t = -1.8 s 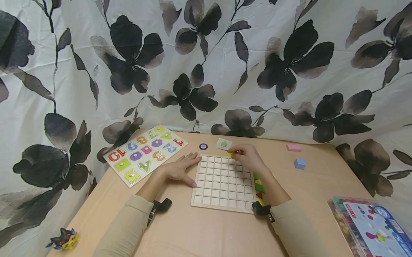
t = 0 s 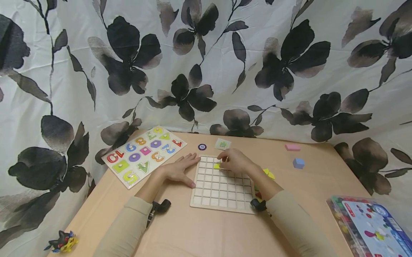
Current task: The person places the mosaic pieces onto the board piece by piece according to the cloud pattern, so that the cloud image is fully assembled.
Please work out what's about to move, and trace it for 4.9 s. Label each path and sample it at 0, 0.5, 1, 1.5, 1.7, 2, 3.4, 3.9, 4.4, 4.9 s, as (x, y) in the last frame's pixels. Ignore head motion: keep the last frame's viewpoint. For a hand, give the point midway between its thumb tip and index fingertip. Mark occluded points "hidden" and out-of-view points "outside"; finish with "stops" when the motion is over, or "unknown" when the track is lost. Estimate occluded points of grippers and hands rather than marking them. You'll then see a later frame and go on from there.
orange square mosaic tile: (258, 170) (258, 170) (258, 170) (258, 170) hidden hidden (240, 151) (225, 157) (225, 164) (224, 165)
right hand: (217, 163) (234, 153) (254, 151) (257, 163) (256, 167) (255, 169) (241, 151) (226, 157) (224, 164) (223, 165)

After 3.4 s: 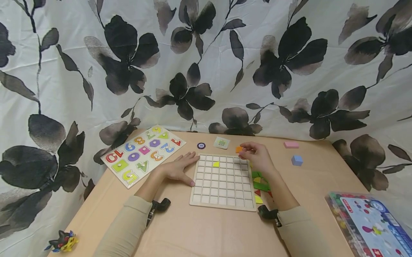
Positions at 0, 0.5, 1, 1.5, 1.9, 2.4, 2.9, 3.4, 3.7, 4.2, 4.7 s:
orange square mosaic tile: (239, 149) (224, 155) (223, 162) stops
right hand: (240, 149) (225, 156) (223, 162) (222, 164) (222, 164) (227, 154) (240, 147) (252, 149) (252, 157) (250, 163) (253, 163)

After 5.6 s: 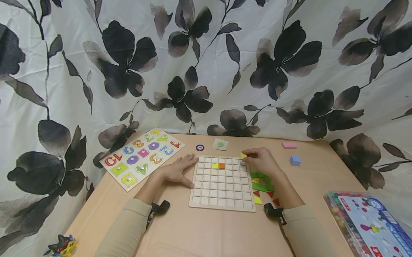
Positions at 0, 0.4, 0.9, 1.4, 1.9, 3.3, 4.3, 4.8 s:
yellow mosaic tile: (243, 156) (234, 159) (229, 163) (228, 166) stops
right hand: (242, 156) (232, 160) (227, 164) (226, 167) (230, 161) (261, 165) (262, 171) (258, 168)

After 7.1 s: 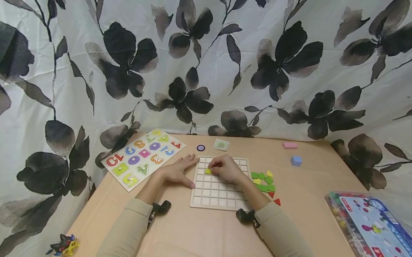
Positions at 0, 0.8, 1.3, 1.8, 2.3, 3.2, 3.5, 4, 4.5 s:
right hand: (208, 170) (207, 172) (206, 166) (225, 155) (244, 154) (253, 174) stops

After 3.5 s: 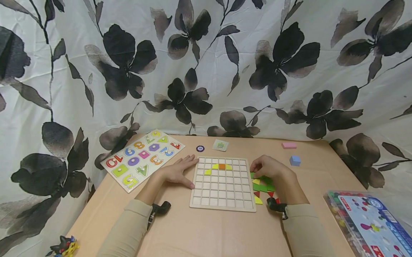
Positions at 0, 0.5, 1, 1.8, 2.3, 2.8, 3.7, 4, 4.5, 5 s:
green square mosaic tile: (253, 175) (253, 174) (252, 174) (249, 164) (239, 157) (226, 159) (215, 170) stops
right hand: (252, 176) (252, 176) (251, 175) (250, 162) (240, 157) (226, 160) (214, 171) (214, 173) (215, 172) (223, 162)

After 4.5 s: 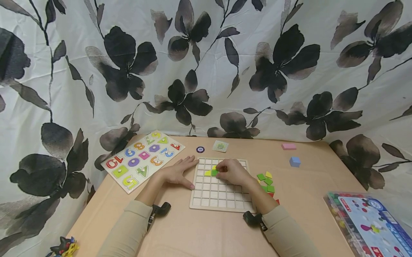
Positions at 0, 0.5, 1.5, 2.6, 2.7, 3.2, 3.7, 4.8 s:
green square mosaic tile: (261, 176) (261, 176) (261, 176) (261, 176) (260, 176) (259, 172) (250, 161) (227, 168)
right hand: (215, 173) (223, 163) (256, 162) (259, 178) (259, 178) (258, 171) (251, 160) (227, 170)

